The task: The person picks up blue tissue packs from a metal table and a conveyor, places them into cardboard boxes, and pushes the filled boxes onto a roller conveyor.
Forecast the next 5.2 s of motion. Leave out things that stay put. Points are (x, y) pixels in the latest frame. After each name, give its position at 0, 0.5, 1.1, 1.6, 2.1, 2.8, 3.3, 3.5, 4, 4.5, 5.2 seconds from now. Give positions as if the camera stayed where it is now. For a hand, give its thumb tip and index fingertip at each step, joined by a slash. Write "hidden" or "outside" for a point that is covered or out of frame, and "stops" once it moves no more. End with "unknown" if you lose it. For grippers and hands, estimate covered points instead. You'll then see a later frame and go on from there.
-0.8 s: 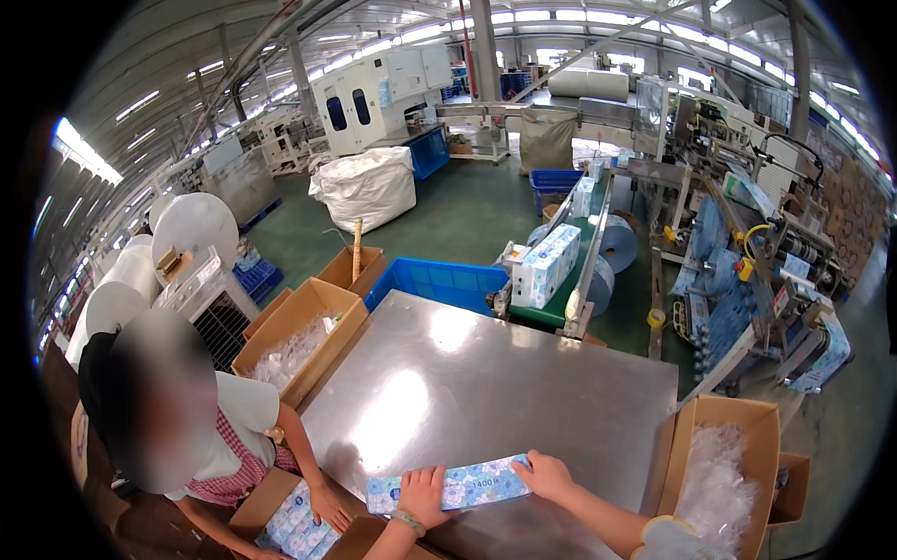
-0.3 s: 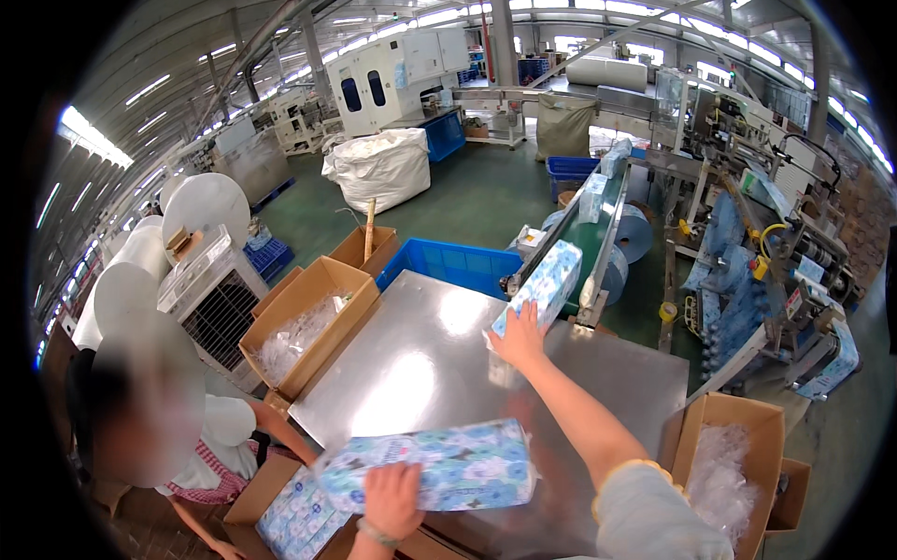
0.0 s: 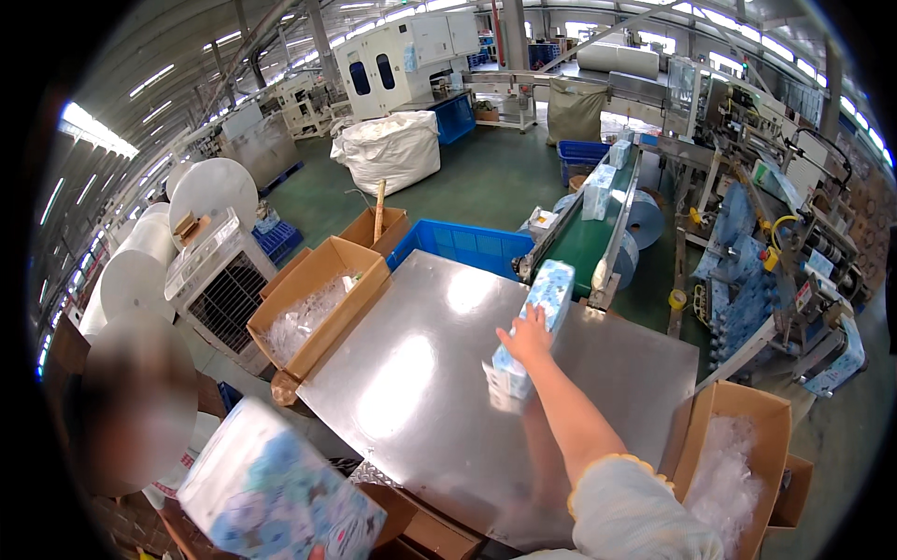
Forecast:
blue floral tissue pack: (280, 490) outside outside outside hidden hidden hidden hidden hidden hidden hidden
blue floral tissue pack: (533, 326) (553, 455) outside (415, 559) (415, 537) hidden hidden hidden hidden hidden hidden
blue floral tissue pack: (598, 192) (598, 192) (598, 192) (598, 192) (509, 340) (454, 436) (371, 466) (312, 531) outside outside outside
blue floral tissue pack: (618, 153) (618, 153) (618, 153) (618, 153) (618, 153) (551, 251) (538, 408) (529, 452) outside (395, 546) (407, 537)
left hand: (328, 546)/(296, 522) outside outside outside (408, 499)/(402, 486) (450, 472)/(449, 429) (378, 517)/(330, 481) outside/(316, 545) outside/(449, 559) outside outside
right hand: (498, 337)/(513, 331) (538, 462)/(534, 420) outside outside/(417, 552) (504, 372)/(483, 345) (505, 279)/(525, 261) (540, 446)/(545, 417) (528, 462)/(508, 415) outside (403, 556)/(386, 553) (691, 526)/(696, 523)

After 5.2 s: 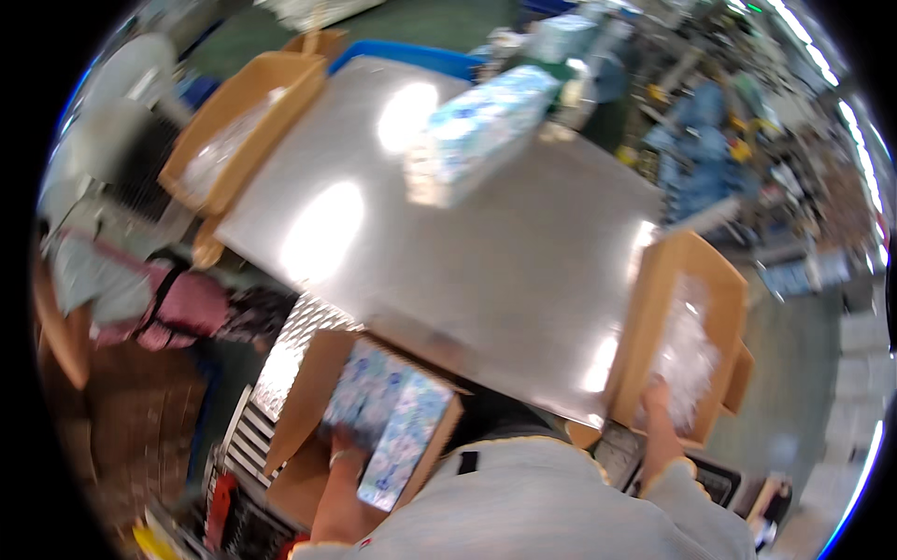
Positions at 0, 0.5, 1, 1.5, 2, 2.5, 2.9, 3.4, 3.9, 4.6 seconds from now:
blue floral tissue pack: (484, 129) (484, 129) (484, 129) (484, 129) (484, 129) (484, 129) (484, 129) (484, 129) (484, 129) (410, 260)
blue floral tissue pack: (561, 38) (561, 38) (561, 38) (561, 38) (561, 38) (561, 38) (561, 38) (561, 38) (561, 38) (479, 177)
small clear plastic bag: hidden hidden hidden hidden (676, 367) (430, 403) (370, 398) hidden hidden hidden
left hand: (366, 444)/(347, 420) (373, 409)/(364, 393) (370, 424)/(364, 410) (372, 431)/(366, 416) (392, 431)/(388, 417) (421, 414)/(418, 395) (345, 431)/(345, 427) (348, 426)/(344, 422) (454, 246)/(465, 214) (413, 288)/(436, 240)
right hand: (644, 380)/(648, 377) (665, 380)/(664, 379) (648, 384)/(648, 381) (660, 392)/(661, 383) (666, 371)/(667, 372) (440, 398)/(437, 394) (361, 387)/(359, 379) (524, 264)/(520, 257) (615, 314)/(619, 304) (543, 253)/(540, 189)

